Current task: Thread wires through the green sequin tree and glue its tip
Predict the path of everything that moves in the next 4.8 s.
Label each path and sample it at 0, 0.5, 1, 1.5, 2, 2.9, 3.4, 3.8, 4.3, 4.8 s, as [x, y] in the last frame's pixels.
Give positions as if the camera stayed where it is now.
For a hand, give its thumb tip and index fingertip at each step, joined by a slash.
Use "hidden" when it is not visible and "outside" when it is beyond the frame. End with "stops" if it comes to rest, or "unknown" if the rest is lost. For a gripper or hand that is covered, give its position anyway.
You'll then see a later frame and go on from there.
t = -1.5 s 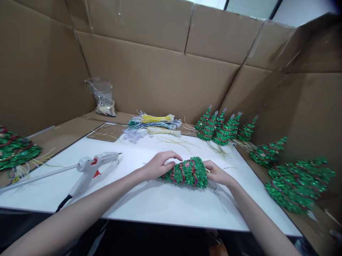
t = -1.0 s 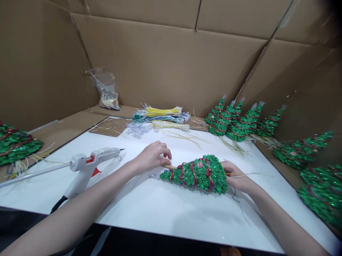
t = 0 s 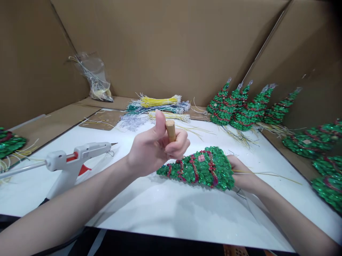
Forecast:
wooden-handled awl: [171, 133] [168, 135] [167, 137] [176, 138] [186, 138] [191, 141] [188, 143] [173, 148] [180, 147] [182, 142]
left hand: [174, 109]/[167, 152] [166, 114]/[164, 149] [162, 116]/[162, 150] [180, 114]/[170, 148] [196, 110]/[179, 148] [204, 116]/[185, 151] [202, 120]/[181, 154] [180, 120]/[170, 158] [189, 118]/[175, 156] [190, 113]/[178, 152]
right hand: [210, 174]/[217, 182] [208, 175]/[213, 183] [209, 175]/[212, 181] [209, 177]/[212, 182] [209, 177]/[210, 180] [211, 177]/[216, 182] [211, 177]/[215, 182] [211, 177]/[208, 173] [213, 180]/[208, 168] [213, 179]/[213, 175]

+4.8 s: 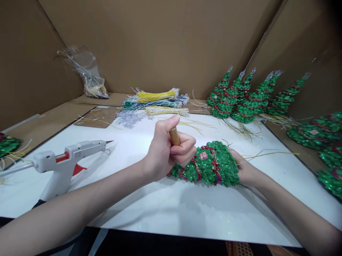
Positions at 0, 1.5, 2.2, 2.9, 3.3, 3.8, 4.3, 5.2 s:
wooden-handled awl: [175, 137] [147, 127] [186, 159] hidden hidden hidden hidden [166, 148]
left hand: [182, 104]/[171, 148] [150, 97]/[167, 149] [186, 155]/[184, 159] [178, 147]/[183, 161] [180, 149]/[183, 164] [190, 151]/[183, 166] [180, 149]/[183, 162] [170, 147]/[167, 149]
right hand: [212, 175]/[213, 170] [211, 172]/[206, 172] [210, 170]/[205, 167] [210, 165]/[204, 166] [210, 165]/[206, 168] [210, 164]/[206, 168] [210, 164]/[206, 168] [226, 148]/[230, 160]

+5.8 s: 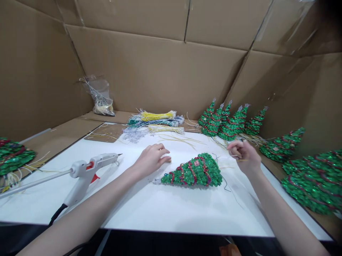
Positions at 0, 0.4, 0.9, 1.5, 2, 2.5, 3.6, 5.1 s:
yellow and white LED wire: hidden hidden [191, 145] [201, 135] [203, 115] [176, 147] [179, 162] [147, 152]
left hand: [171, 157]/[170, 157] [169, 153]/[163, 165] [166, 157]/[172, 156] [166, 154]/[170, 155] [163, 145]/[168, 140] [169, 147]/[172, 149] [178, 162]/[174, 169] [175, 158]/[170, 158]
right hand: [242, 140]/[229, 149] [205, 141]/[208, 147] [193, 150]/[196, 150] [205, 136]/[207, 138] [216, 121]/[220, 124] [182, 147]/[186, 149] [183, 159]/[189, 166] [217, 175]/[202, 158]

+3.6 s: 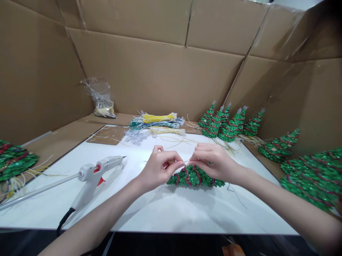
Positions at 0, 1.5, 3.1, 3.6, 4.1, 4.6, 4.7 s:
yellow and white LED wire: [186, 164] [154, 154] [144, 168] [140, 173] [143, 177] [149, 196] [152, 199]
left hand: [185, 163]/[180, 170] [181, 159]/[176, 159] [183, 167]/[183, 169] [183, 171]/[185, 172] [185, 168]/[185, 168] [180, 170]/[186, 171] [181, 170]/[187, 172]
right hand: [190, 161]/[195, 168] [221, 175]/[205, 159] unknown

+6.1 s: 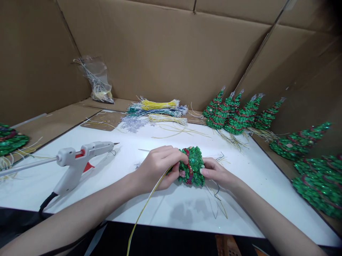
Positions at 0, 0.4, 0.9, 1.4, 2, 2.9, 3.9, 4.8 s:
yellow and white LED wire: [147, 201] [142, 200] [138, 198] [135, 195] [134, 197] [136, 197] [135, 190] [135, 186]
left hand: [176, 164]/[186, 167] [176, 163]/[188, 167] [176, 162]/[185, 166] [176, 160]/[177, 165] [174, 163]/[177, 167] [175, 163]/[175, 167] [175, 162]/[172, 167] [175, 163]/[172, 168]

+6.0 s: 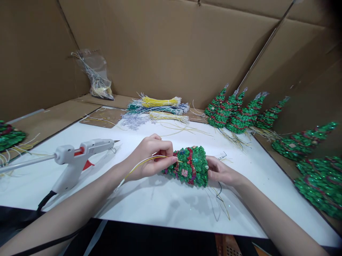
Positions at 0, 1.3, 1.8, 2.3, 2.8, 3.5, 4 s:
yellow and white LED wire: [144, 161] [159, 147] [163, 155] [162, 154] [162, 148] [168, 152] [168, 152]
left hand: [177, 157]/[166, 163] [179, 155]/[170, 162] [177, 161]/[172, 162] [181, 162]/[175, 165] [174, 155]/[167, 161] [180, 160]/[172, 166] [176, 156]/[166, 164]
right hand: [207, 176]/[188, 164] [206, 175]/[191, 167] [206, 176]/[191, 167] [205, 177]/[190, 167] [205, 178]/[193, 170] stops

